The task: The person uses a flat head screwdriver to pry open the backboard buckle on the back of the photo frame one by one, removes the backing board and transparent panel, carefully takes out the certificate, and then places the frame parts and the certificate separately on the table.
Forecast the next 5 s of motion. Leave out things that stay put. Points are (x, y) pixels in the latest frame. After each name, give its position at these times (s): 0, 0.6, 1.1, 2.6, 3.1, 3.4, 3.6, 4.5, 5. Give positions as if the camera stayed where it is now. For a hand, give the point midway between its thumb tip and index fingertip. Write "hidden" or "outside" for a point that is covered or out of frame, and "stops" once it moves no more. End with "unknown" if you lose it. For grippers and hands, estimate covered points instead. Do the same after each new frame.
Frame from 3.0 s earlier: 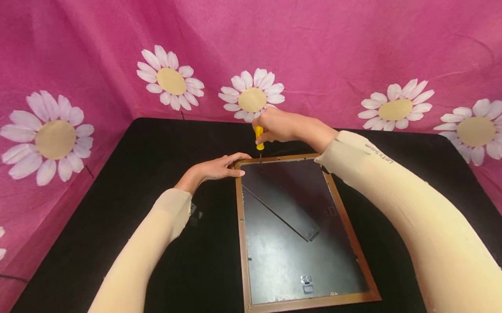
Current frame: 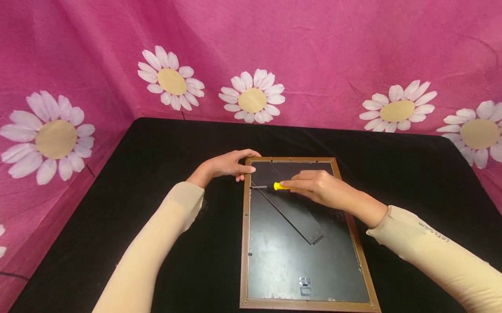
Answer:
yellow-handled flat head screwdriver: (278, 186) (253, 177) (249, 178) (286, 255) (285, 260) (279, 260) (276, 262) (267, 256) (248, 254)
wooden photo frame: (300, 228) (302, 229) (303, 229) (300, 226) (299, 227) (296, 229) (296, 230) (293, 233) (292, 235)
black backing board with stand: (300, 228) (302, 229) (303, 229) (300, 226) (299, 227) (296, 229) (296, 230) (293, 231) (292, 222)
right hand: (290, 191) (257, 176) (253, 177) (298, 256) (299, 262) (293, 262) (290, 262) (278, 259) (261, 255)

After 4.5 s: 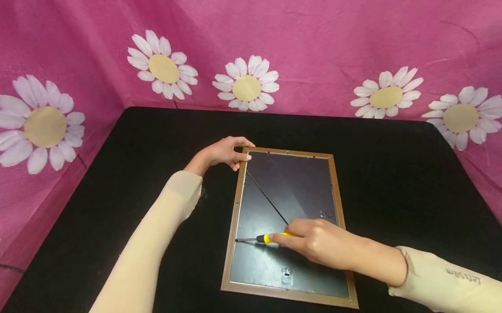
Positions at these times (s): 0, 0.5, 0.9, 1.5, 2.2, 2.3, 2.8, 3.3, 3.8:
yellow-handled flat head screwdriver: (267, 238) (248, 237) (269, 249) (270, 247) (247, 236) (247, 236) (247, 237) (247, 238) (272, 240)
black backing board with stand: (289, 217) (288, 207) (289, 219) (289, 219) (287, 211) (289, 206) (289, 193) (287, 206) (287, 213)
right hand: (277, 241) (261, 237) (282, 252) (284, 250) (260, 234) (252, 232) (229, 229) (257, 237) (282, 243)

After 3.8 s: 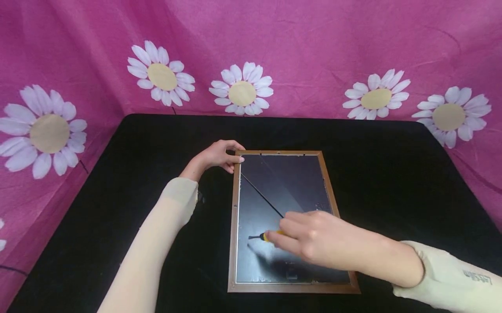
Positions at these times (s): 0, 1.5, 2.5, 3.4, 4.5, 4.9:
yellow-handled flat head screwdriver: (267, 236) (376, 185) (370, 193) stops
right hand: (277, 239) (375, 190) (366, 201) (345, 205) (296, 207) (292, 210)

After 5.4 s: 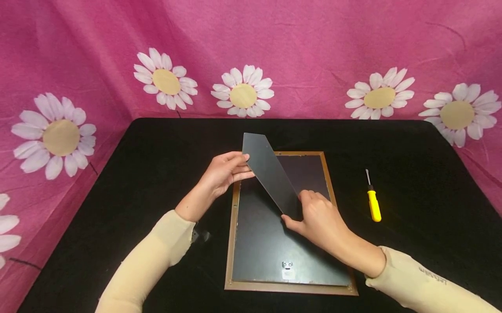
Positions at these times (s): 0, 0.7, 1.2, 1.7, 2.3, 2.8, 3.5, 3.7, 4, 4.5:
black backing board with stand: (286, 216) (287, 214) (290, 210) (291, 211) (300, 211) (306, 215) (306, 207) (306, 201) (308, 194) (309, 191)
left hand: (253, 158) (245, 158) (226, 192) (234, 205) (254, 210) (264, 208) (266, 205) (265, 202) (267, 198) (269, 194)
right hand: (293, 208) (296, 206) (299, 198) (301, 201) (309, 199) (316, 206) (337, 204) (348, 201) (355, 206) (361, 213)

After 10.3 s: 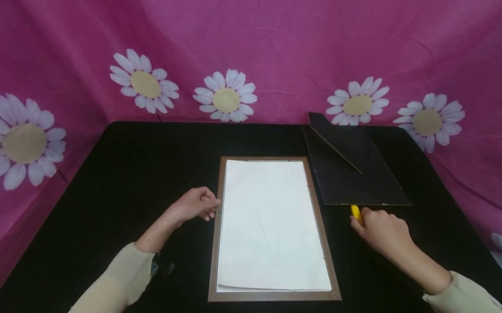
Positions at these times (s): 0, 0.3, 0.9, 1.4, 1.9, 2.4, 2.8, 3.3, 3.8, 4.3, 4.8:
yellow-handled flat head screwdriver: (355, 210) (356, 214) (362, 244) (363, 250) stops
wooden photo frame: (269, 223) (269, 223) (269, 223) (269, 223) (269, 223) (269, 223) (269, 222) (268, 226) (270, 232) (269, 238) (269, 238)
white paper certificate: (270, 221) (270, 221) (270, 221) (270, 221) (270, 221) (270, 221) (269, 221) (269, 225) (270, 231) (269, 229) hidden
left hand: (223, 201) (222, 200) (223, 200) (222, 200) (222, 200) (224, 199) (224, 201) (223, 203) (222, 209) (220, 214) unknown
right hand: (357, 222) (359, 232) (364, 266) (367, 276) (346, 254) (297, 274) (296, 270) (296, 280) (300, 294) (305, 290) unknown

